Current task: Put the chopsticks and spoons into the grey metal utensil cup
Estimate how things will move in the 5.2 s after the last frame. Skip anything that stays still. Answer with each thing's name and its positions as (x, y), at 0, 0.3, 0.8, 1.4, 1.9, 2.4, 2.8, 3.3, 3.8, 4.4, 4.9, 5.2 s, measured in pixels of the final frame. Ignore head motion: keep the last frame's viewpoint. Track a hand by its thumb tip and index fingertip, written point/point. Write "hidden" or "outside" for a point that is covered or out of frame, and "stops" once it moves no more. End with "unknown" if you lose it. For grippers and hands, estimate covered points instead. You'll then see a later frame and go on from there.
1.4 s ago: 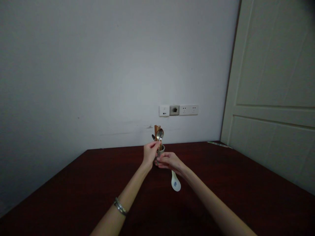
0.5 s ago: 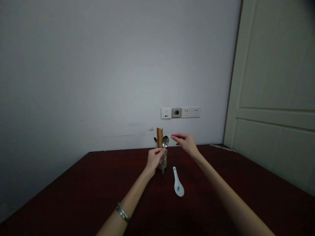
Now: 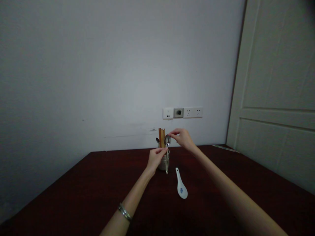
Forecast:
steel tablespoon: (167, 151) (163, 139) (161, 145) stops
left hand: (167, 148)/(168, 151) (144, 145)/(149, 149) (139, 155)/(143, 160) (140, 155)/(144, 160) (139, 155)/(144, 161) (139, 156)/(144, 161) (140, 155)/(145, 162) (141, 155)/(145, 162) (140, 144)/(142, 150) (181, 168)/(177, 164) (182, 168)/(179, 170) (180, 166)/(179, 172)
right hand: (169, 134)/(169, 136) (167, 124)/(167, 125) (162, 132)/(163, 133) (162, 140)/(162, 142) (162, 141)/(162, 141) (165, 140)/(163, 140) (183, 154)/(182, 154) (188, 162)/(186, 162) stops

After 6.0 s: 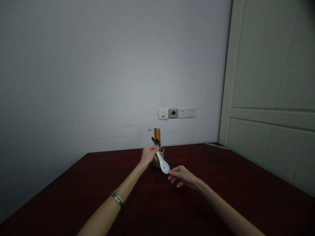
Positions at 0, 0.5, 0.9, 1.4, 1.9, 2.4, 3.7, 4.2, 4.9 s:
white ceramic soup spoon: (163, 163) (167, 154) (165, 149) (161, 146) (162, 141) (160, 148) (160, 151) stops
left hand: (159, 148)/(160, 151) (158, 156)/(158, 158) (167, 159)/(168, 165) (159, 158)/(161, 162) (136, 156)/(139, 160) (140, 157)/(142, 163) (141, 157)/(142, 163) (140, 157)/(142, 163) (149, 167)/(147, 161)
right hand: (169, 172)/(168, 177) (174, 152)/(174, 155) (163, 139)/(163, 141) (159, 135)/(160, 136) (161, 132)/(162, 133) (159, 141)/(160, 141) (160, 148)/(159, 148) (167, 145)/(167, 146) (172, 168)/(172, 165)

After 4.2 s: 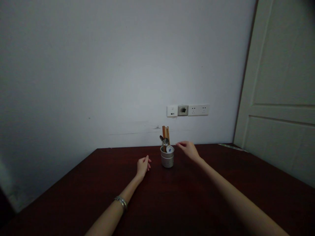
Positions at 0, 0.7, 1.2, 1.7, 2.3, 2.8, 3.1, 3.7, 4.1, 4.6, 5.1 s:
steel tablespoon: (166, 144) (166, 144) (166, 144) (166, 144) (166, 144) (164, 144) (150, 141) (110, 152) (106, 155) stops
white ceramic soup spoon: (169, 150) (169, 150) (169, 150) (169, 150) (170, 149) (168, 149) (154, 145) (114, 157) (111, 159) stops
grey metal utensil cup: (167, 157) (167, 157) (167, 157) (167, 157) (169, 158) (167, 157) (152, 155) (109, 168) (106, 171) stops
long thin steel spoon: (163, 144) (163, 144) (163, 144) (163, 144) (163, 143) (162, 142) (147, 140) (105, 152) (101, 155) stops
pair of brown wooden chopsticks: (164, 142) (164, 142) (164, 142) (164, 142) (165, 141) (163, 141) (148, 138) (108, 150) (104, 152) stops
left hand: (148, 156)/(151, 162) (157, 166)/(154, 159) (157, 166)/(155, 160) (166, 160)/(155, 149) (171, 156)/(166, 149) (169, 155)/(164, 149) (154, 152)/(150, 146) (113, 162)/(109, 157) (110, 165)/(106, 159) (109, 167)/(104, 160) (110, 174)/(104, 160)
right hand: (177, 144)/(177, 145) (182, 169)/(182, 165) (185, 170)/(182, 166) stops

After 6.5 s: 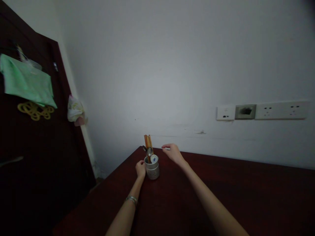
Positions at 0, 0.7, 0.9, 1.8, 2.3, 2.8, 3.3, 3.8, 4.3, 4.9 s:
white ceramic soup spoon: (155, 159) (154, 160) (154, 160) (153, 159) (155, 154) (158, 146) (153, 141) (156, 136) (168, 154) (167, 158)
left hand: (145, 162)/(147, 162) (146, 161)/(147, 164) (146, 161)/(148, 163) (133, 147)/(134, 147) (152, 140)/(151, 142) (157, 143)/(158, 145) (151, 138)/(152, 142) (148, 136)/(148, 137) (143, 145)/(141, 144) (146, 149)/(145, 149)
right hand: (164, 149)/(162, 148) (153, 155)/(152, 156) (153, 156)/(153, 157) (153, 156)/(152, 155) (156, 148)/(154, 148) (161, 137)/(159, 137) (155, 144)/(156, 138) (157, 145)/(157, 148) (167, 156)/(167, 159) (167, 158)/(167, 163)

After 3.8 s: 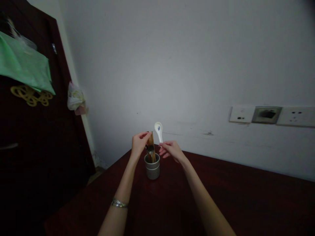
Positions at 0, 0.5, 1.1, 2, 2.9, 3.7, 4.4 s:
white ceramic soup spoon: (159, 133) (170, 153) (168, 157) stops
long thin steel spoon: (148, 151) (148, 151) (148, 152) (149, 156) (146, 148) (131, 147) (125, 177)
left hand: (151, 133)/(150, 134) (144, 141)/(142, 140) (147, 146)/(146, 146) (147, 139)/(146, 138) (146, 127)/(142, 121) (135, 140)/(133, 145) (133, 170)/(129, 173)
right hand: (160, 144)/(159, 147) (169, 155)/(168, 159) (169, 157)/(168, 162) (173, 157)/(173, 163) (144, 158)/(143, 159) (180, 161)/(178, 162) (194, 188)/(192, 182)

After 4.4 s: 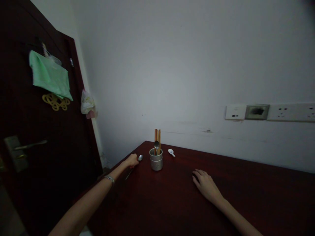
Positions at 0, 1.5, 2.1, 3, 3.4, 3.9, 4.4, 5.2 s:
steel tablespoon: (157, 149) (156, 149) (158, 138) (160, 179) (160, 185) stops
pair of brown wooden chopsticks: (156, 144) (156, 144) (156, 144) (156, 144) (156, 144) (156, 144) (155, 144) (146, 126)
left hand: (140, 164)/(137, 166) (156, 141)/(157, 143) (151, 124)/(151, 126) (146, 179)/(147, 179) (146, 181)/(147, 182) (147, 149)/(146, 146) (158, 144)/(158, 142) (146, 121)/(146, 121)
right hand: (194, 177)/(193, 173) (194, 177)/(193, 173) (194, 177)/(192, 173) (194, 177)/(193, 174) (194, 177)/(193, 174) (194, 177)/(193, 174) (195, 177)/(192, 173) (192, 168)/(188, 165)

